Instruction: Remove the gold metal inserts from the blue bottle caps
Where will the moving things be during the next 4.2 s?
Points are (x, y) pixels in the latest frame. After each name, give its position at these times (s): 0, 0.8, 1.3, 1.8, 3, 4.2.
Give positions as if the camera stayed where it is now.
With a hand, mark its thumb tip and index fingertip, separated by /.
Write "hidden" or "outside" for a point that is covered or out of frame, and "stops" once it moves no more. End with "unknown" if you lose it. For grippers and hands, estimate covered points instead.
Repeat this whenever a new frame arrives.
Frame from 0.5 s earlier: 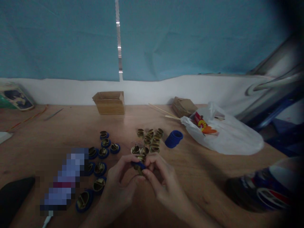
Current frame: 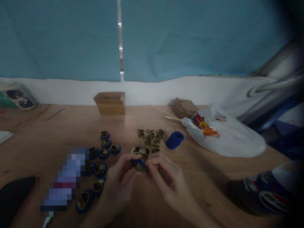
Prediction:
blue plastic cap ring: (139, 164) (139, 178) (129, 177) (130, 183) (127, 176) (139, 188)
gold metal insert: (139, 167) (143, 167) (149, 160) (143, 167) (132, 155) (137, 171)
left hand: (138, 171)/(139, 159) (140, 170)/(139, 168) (139, 162)/(137, 158) (143, 167)/(146, 161) (135, 160)/(133, 154) (138, 175)/(142, 166)
right hand: (150, 167)/(147, 172) (147, 162)/(145, 166) (151, 157)/(156, 163) (141, 175)/(153, 178) (159, 148)/(156, 156) (143, 171)/(142, 175)

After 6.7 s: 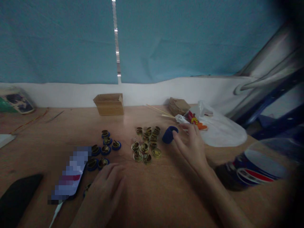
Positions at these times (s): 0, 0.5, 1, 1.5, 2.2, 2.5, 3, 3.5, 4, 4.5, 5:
blue plastic cap ring: (103, 164) (105, 163) (145, 152) (142, 152) (141, 153) (141, 155) (140, 155) (140, 155) (141, 156) (140, 158) (141, 159)
gold metal insert: (103, 163) (104, 162) (141, 156) (142, 154) (143, 159) (143, 161) (142, 161) (142, 161) (142, 161) (141, 156) (141, 154)
left hand: (121, 177)/(125, 170) (106, 163)/(103, 159) (143, 161)/(142, 152) (143, 160)/(143, 150) (146, 169)/(142, 154) (146, 171)/(143, 156) (146, 170)/(144, 155) (146, 170)/(143, 156) (146, 170)/(143, 155) (147, 167)/(145, 154) (140, 160)/(138, 146)
right hand: (175, 132)/(178, 126) (151, 154)/(147, 153) (146, 159)/(146, 160) (147, 159)/(145, 153) (148, 158)/(147, 152) (147, 160)/(146, 154) (149, 159)/(148, 156) (149, 160)/(147, 156) (148, 161)/(147, 158) (149, 162)/(146, 163) (147, 154)/(146, 153)

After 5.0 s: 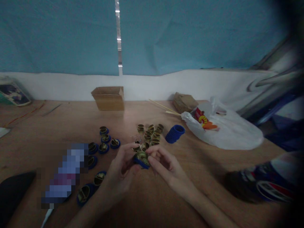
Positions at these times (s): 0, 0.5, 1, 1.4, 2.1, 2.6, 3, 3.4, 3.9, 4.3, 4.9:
blue plastic cap ring: (141, 163) (139, 160) (133, 159) (130, 159) (131, 154) (134, 154) (135, 153) (133, 151) (131, 150) (130, 148) (144, 152)
gold metal insert: (142, 157) (150, 158) (144, 158) (139, 160) (138, 167) (138, 169) (143, 162) (140, 169) (137, 162) (123, 147) (128, 152)
left hand: (141, 164)/(139, 147) (137, 156)/(132, 156) (141, 155)/(142, 153) (136, 163)/(138, 159) (133, 159)/(134, 163) (135, 161)/(135, 165) (141, 169)/(146, 155) (141, 177)/(147, 165) (137, 167)/(141, 158) (119, 145)/(124, 143) (121, 150)/(130, 148)
right hand: (149, 157)/(148, 156) (151, 157)/(151, 159) (148, 157)/(156, 161) (151, 152)/(160, 157) (140, 175)/(141, 173) (141, 175)/(142, 175) (143, 172)/(155, 170) (145, 172)/(148, 175) (155, 151)/(158, 168) (140, 133)/(142, 137) (143, 157)/(138, 143)

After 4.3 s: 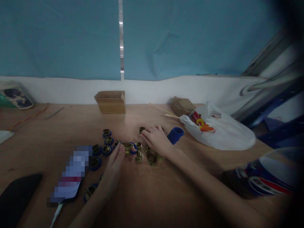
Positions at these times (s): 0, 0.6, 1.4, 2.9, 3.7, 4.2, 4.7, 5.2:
blue plastic cap ring: (133, 149) (147, 152) (179, 130) stops
gold metal insert: (127, 149) (132, 153) (141, 165) (145, 164) hidden hidden hidden hidden
blue plastic cap ring: (116, 145) (116, 145) (116, 145) (129, 154) (147, 158) (144, 155) stops
gold metal insert: (116, 144) (116, 144) (116, 144) (128, 153) (148, 160) stops
left hand: (123, 146)/(127, 145) (126, 151)/(133, 149) (144, 171)/(143, 163) (128, 156)/(126, 155) (146, 170)/(143, 152) (143, 163)/(144, 156) (143, 166)/(142, 158) (148, 172)/(146, 150)
right hand: (142, 135)/(144, 139) (146, 157)/(141, 145) (176, 130)/(176, 126) (148, 166)/(143, 164) (147, 163)/(146, 158) (148, 166)/(149, 152) (150, 165)/(150, 154) (149, 160)/(150, 153)

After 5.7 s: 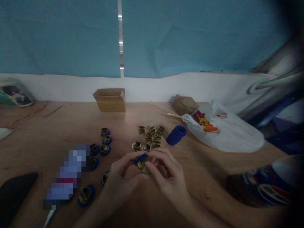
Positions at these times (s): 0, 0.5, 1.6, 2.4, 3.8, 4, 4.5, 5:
blue plastic cap ring: (140, 158) (142, 160) (143, 164) (135, 166) (147, 178) (138, 159) (126, 149) (134, 152)
gold metal insert: (143, 165) (144, 166) (144, 159) (152, 154) (145, 169) (134, 157) (118, 145) (125, 150)
left hand: (146, 174)/(145, 154) (144, 176)/(148, 155) (139, 165)/(141, 156) (138, 155)/(135, 154) (145, 162)/(147, 169) (133, 150)/(134, 157) (115, 136)/(120, 145) (121, 139)/(130, 146)
right hand: (148, 162)/(146, 156) (149, 162)/(148, 161) (147, 158)/(150, 164) (148, 162)/(161, 164) (149, 171)/(155, 186) (159, 147)/(156, 160) (138, 135)/(139, 139) (135, 159)/(130, 152)

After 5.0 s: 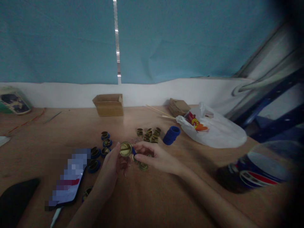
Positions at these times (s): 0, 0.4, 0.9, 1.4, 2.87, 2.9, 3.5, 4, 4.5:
blue plastic cap ring: (133, 152) (174, 122) (175, 128) stops
gold metal insert: (125, 149) (131, 151) (137, 163) (124, 157) (128, 154) (128, 154) (128, 154) hidden hidden
blue cap with gold insert: (105, 152) (105, 152) (105, 152) (105, 152) hidden hidden (110, 152) (134, 158) (140, 158)
left hand: (121, 140)/(130, 147) (131, 147)/(135, 149) (143, 167)/(139, 159) (128, 156)/(124, 155) (115, 147)/(114, 142) (111, 146)/(110, 141) (111, 151)/(109, 150) (138, 163)/(135, 150) (139, 164)/(142, 153)
right hand: (135, 157)/(130, 152) (173, 125)/(172, 119) (173, 128)/(172, 125) (176, 127)/(176, 122) (150, 151)/(148, 152) (150, 152)/(148, 152) (146, 156)/(144, 158) (141, 165)/(138, 156) (147, 158)/(145, 156)

